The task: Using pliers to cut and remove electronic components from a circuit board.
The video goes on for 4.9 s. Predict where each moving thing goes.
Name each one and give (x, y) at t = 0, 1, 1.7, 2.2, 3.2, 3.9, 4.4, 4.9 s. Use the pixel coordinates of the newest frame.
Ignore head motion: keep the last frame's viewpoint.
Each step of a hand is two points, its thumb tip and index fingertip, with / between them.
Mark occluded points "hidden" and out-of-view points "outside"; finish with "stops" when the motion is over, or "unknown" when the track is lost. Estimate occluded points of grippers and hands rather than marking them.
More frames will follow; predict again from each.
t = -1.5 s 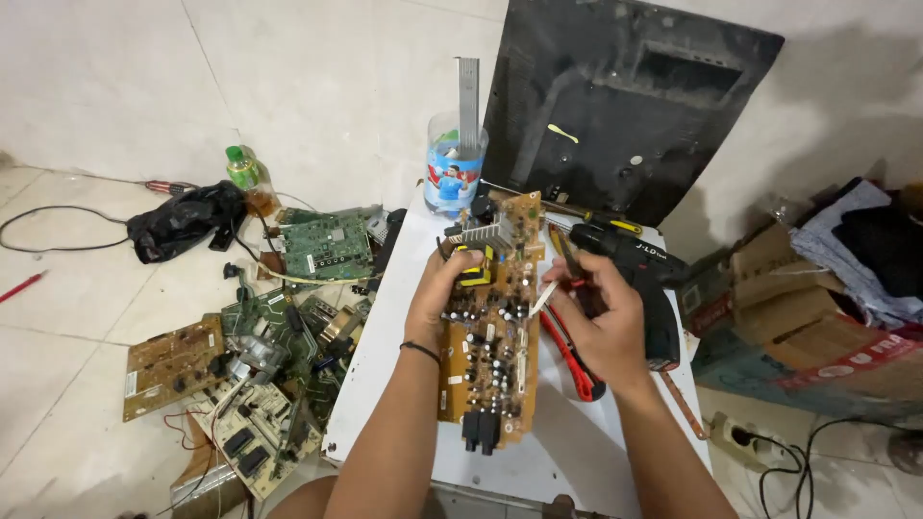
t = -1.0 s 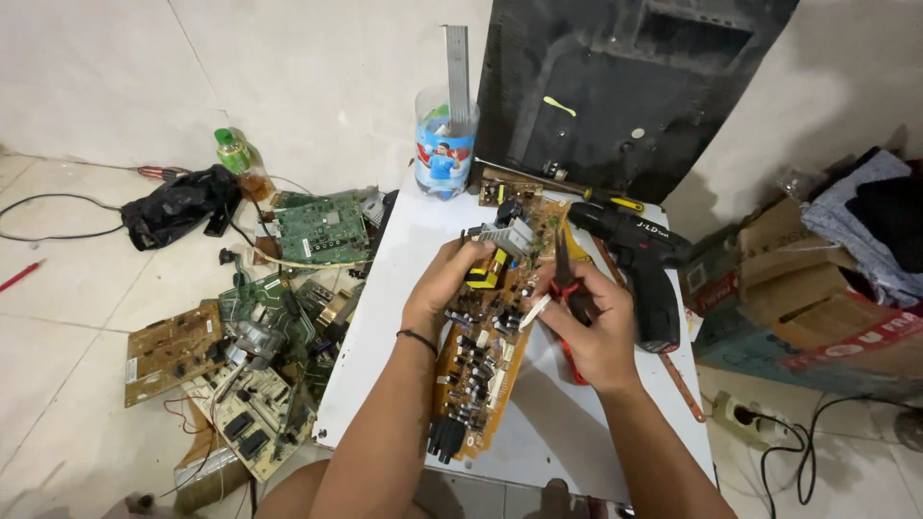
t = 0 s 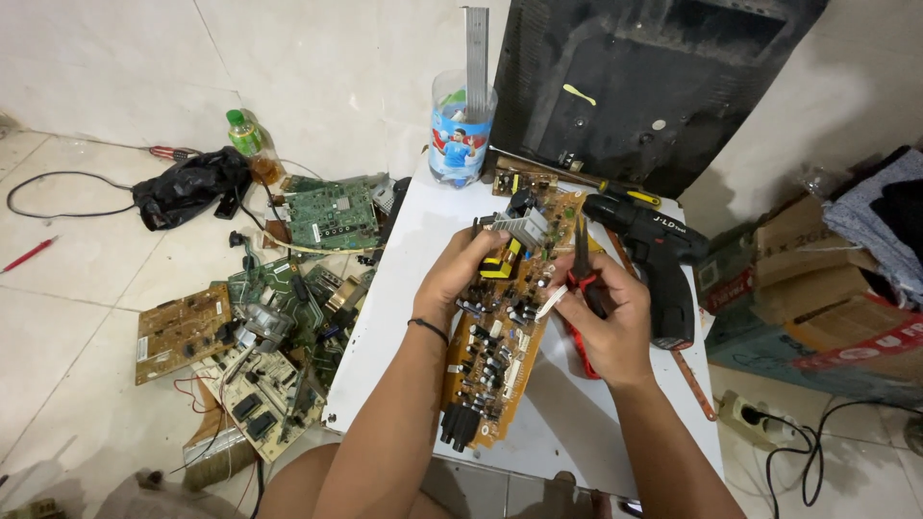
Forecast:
long brown circuit board with heatsink: (505, 311) (475, 254) stops
red-handled pliers: (584, 277) (566, 266) stops
left hand: (502, 232)/(496, 241) (462, 187)/(393, 187) (465, 185)/(394, 163) (463, 202)/(404, 164) (457, 200)/(399, 167) stops
right hand: (547, 292)/(555, 266) (524, 291)/(543, 264) (548, 278)/(549, 262) (544, 280)/(544, 268) (540, 283)/(541, 268) (542, 279)/(539, 266) (537, 281)/(543, 261) (542, 276)/(547, 263)

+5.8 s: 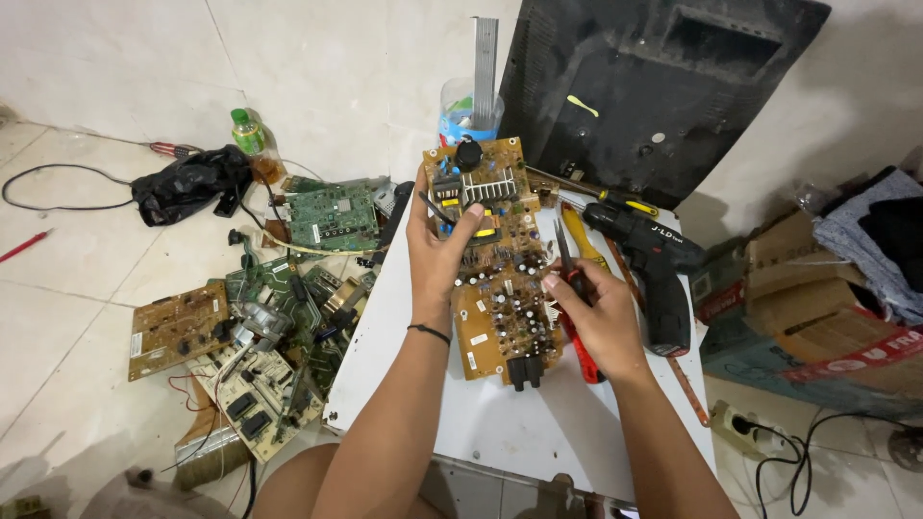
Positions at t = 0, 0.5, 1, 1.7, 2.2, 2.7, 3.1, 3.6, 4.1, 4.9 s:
long brown circuit board with heatsink: (493, 261) (494, 263) (468, 240) (459, 234) (461, 235) stops
left hand: (490, 208)/(427, 167) (497, 209)/(434, 164) (449, 198)/(377, 175) (437, 200)/(379, 176) (449, 190)/(377, 181) (453, 189)/(380, 179) (442, 198)/(385, 177) (446, 175)/(379, 179) (425, 193)/(416, 184) (436, 177)/(393, 186)
right hand: (546, 281)/(549, 272) (544, 282)/(547, 274) (572, 273)/(573, 248) (556, 282)/(563, 263) (557, 281)/(564, 264) (554, 281)/(561, 266) (555, 280)/(563, 268) (553, 279)/(564, 271) (558, 283)/(562, 291) (560, 284)/(563, 292)

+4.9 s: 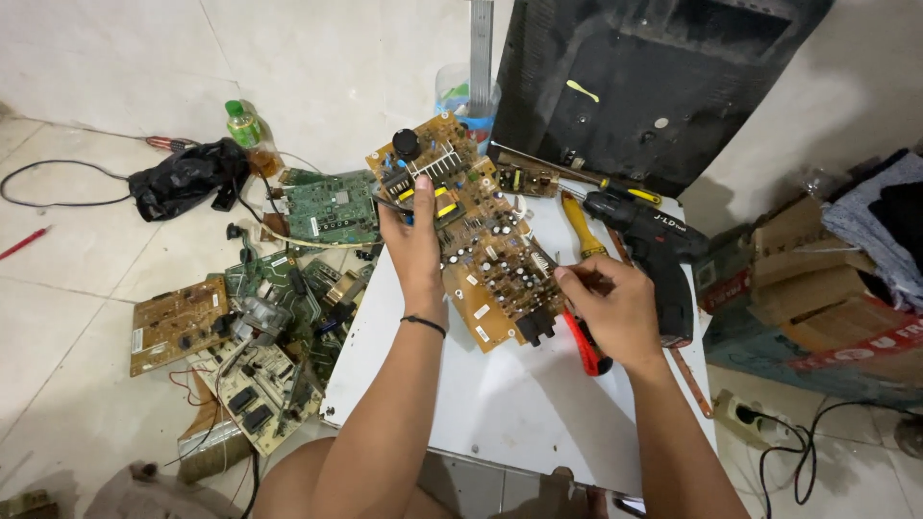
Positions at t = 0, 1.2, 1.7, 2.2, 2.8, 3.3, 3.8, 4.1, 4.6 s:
long brown circuit board with heatsink: (463, 234) (469, 237) (465, 236) (465, 240) (477, 261) (487, 281) stops
red-handled pliers: (568, 280) (570, 287) (566, 292) (595, 266) (587, 268) (591, 268) (568, 189) (539, 137) (605, 228)
small white connector piece: (522, 228) (525, 233) (520, 233) (573, 219) (567, 214) (568, 211) (536, 119) hidden hidden
left hand: (433, 168)/(390, 178) (440, 179)/(408, 180) (425, 173)/(396, 190) (418, 180)/(404, 191) (461, 191)/(435, 184) (501, 218)/(465, 211) (504, 221)/(465, 216) (501, 220)/(464, 216) (500, 213)/(468, 205)
right hand: (561, 276)/(564, 285) (564, 278)/(564, 290) (561, 276)/(567, 294) (597, 260)/(604, 280) (596, 255)/(584, 261) (595, 252)/(584, 260) (562, 163)/(564, 185) (511, 123)/(523, 130) (584, 222)/(586, 222)

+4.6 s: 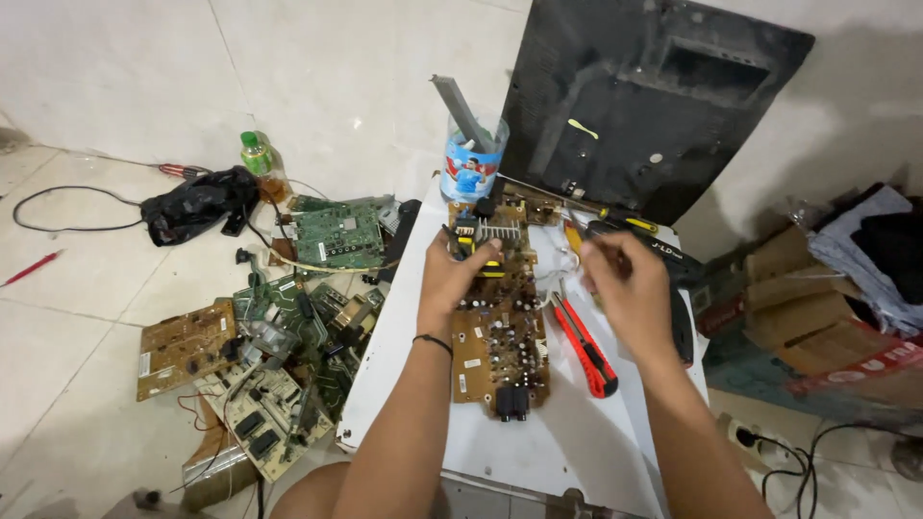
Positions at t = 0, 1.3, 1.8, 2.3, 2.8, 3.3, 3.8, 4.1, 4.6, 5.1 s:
long brown circuit board with heatsink: (495, 307) (495, 277) (494, 275) (497, 275) (494, 273) stops
red-handled pliers: (606, 257) (581, 301) (583, 303) (580, 315) (576, 313) (580, 308) stops
left hand: (506, 244)/(473, 236) (482, 226)/(451, 223) (467, 213)/(422, 226) (459, 216)/(449, 220) (458, 216)/(450, 218) (468, 221)/(431, 212) (469, 215)/(416, 220) (474, 215)/(420, 215) (461, 221)/(430, 214) (464, 219)/(434, 213)
right hand: (585, 252)/(587, 251) (572, 298)/(580, 293) (571, 299)/(579, 305) (573, 293)/(577, 315) (573, 292)/(581, 310) (574, 298)/(573, 305) (570, 298)/(577, 291) (569, 295)/(578, 291) (575, 295)/(572, 303) (573, 297)/(577, 291)

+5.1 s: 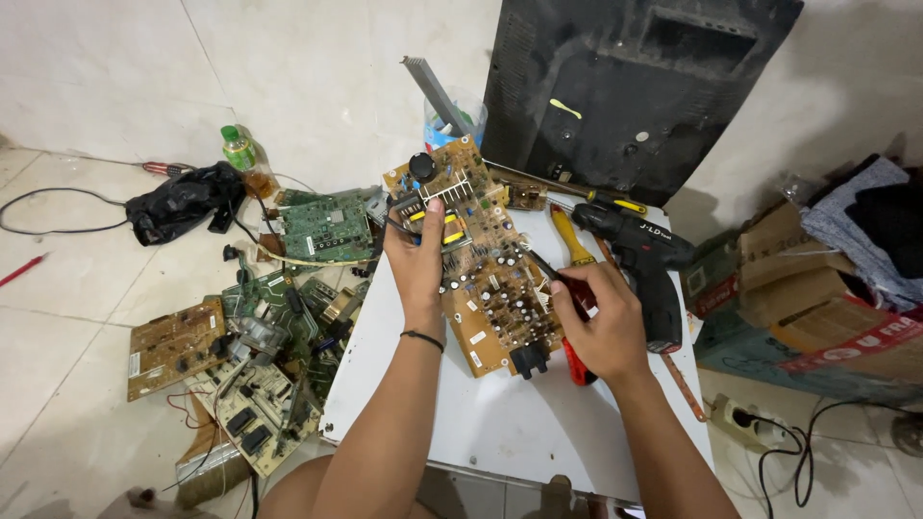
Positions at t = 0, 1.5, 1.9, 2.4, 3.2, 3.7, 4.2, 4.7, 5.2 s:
long brown circuit board with heatsink: (472, 258) (444, 242) (447, 247) (447, 248) (448, 250) (448, 249) (448, 253) (449, 256) (438, 251)
left hand: (441, 205)/(414, 200) (389, 195)/(368, 209) (396, 203)/(377, 209) (397, 205)/(378, 209) (399, 202)/(383, 208) (423, 191)/(368, 209) (415, 195)/(366, 220) (408, 198)/(366, 234) (400, 205)/(371, 221)

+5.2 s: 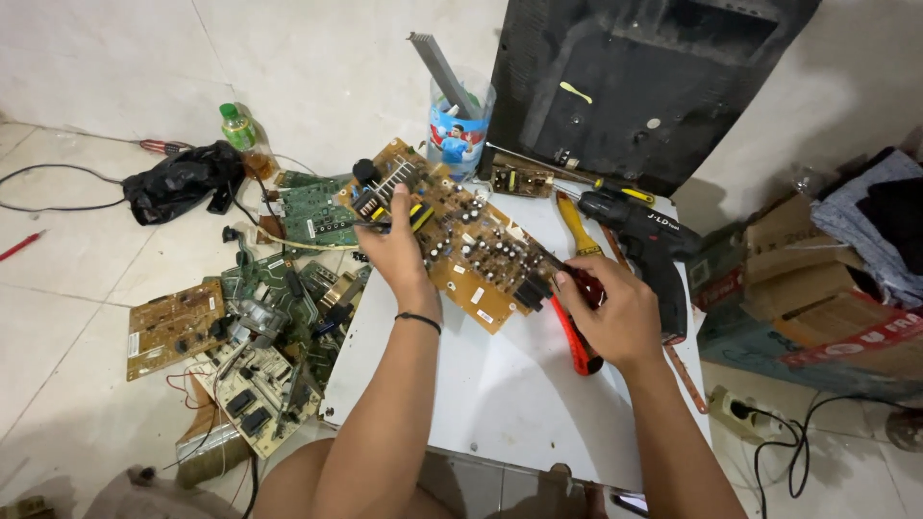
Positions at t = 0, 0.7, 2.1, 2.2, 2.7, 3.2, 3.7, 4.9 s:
long brown circuit board with heatsink: (446, 235) (451, 237) (452, 231) (452, 231) (449, 229) (449, 214) (431, 222) (424, 230)
red-handled pliers: (575, 277) (575, 279) (576, 281) (576, 281) (571, 284) (581, 283) (586, 290) (565, 304)
left hand: (409, 187)/(378, 202) (409, 185)/(365, 207) (443, 194)/(400, 201) (445, 197)/(401, 204) (445, 190)/(402, 199) (441, 179)/(386, 184) (394, 203)/(384, 211) (374, 198)/(409, 197)
right hand: (560, 276)/(567, 267) (561, 278)/(570, 270) (558, 277)/(565, 271) (555, 277)/(563, 271) (555, 278)/(560, 275) (562, 279)/(569, 270) (569, 298)/(583, 277) (542, 318)/(551, 291)

